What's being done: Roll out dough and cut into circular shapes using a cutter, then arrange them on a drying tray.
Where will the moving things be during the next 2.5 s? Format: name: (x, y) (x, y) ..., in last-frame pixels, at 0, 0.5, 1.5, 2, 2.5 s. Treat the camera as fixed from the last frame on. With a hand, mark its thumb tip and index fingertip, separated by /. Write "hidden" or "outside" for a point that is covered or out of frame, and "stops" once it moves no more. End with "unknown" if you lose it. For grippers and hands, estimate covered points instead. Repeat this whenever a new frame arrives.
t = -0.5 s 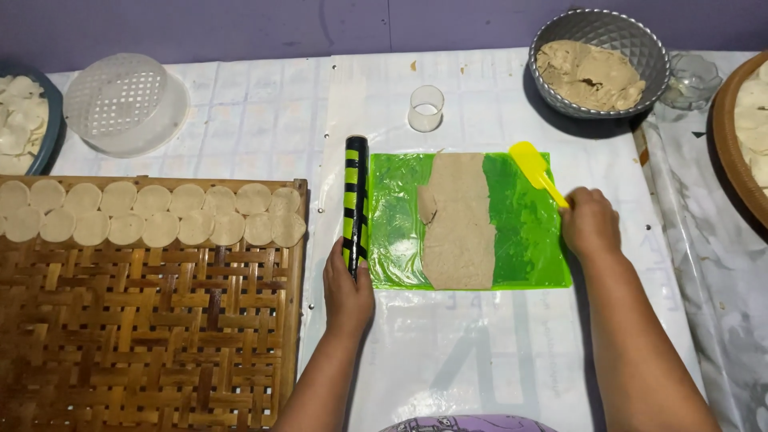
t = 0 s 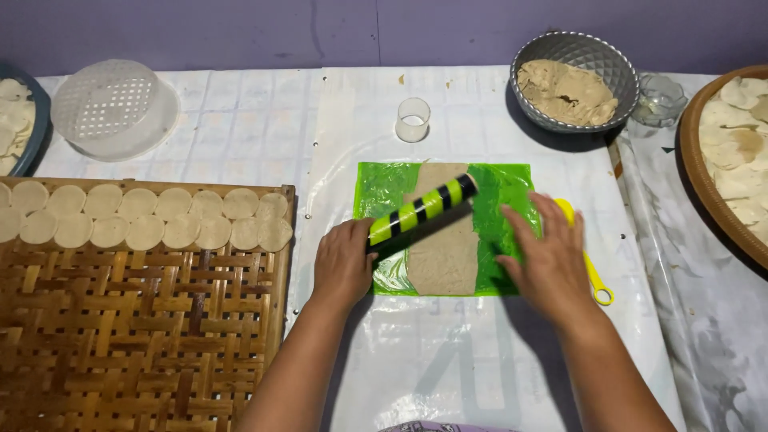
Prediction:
green and black striped rolling pin: (409, 216) (421, 208) (417, 191) (421, 160) (425, 155)
left hand: (371, 254)/(368, 219) (392, 220)/(387, 185) (390, 197)/(383, 169) (390, 136)/(380, 124) (386, 126)/(371, 96)
right hand: (505, 261)/(510, 211) (440, 223)/(442, 187) (429, 212)/(440, 172) (429, 131)/(448, 117) (451, 172)/(458, 145)

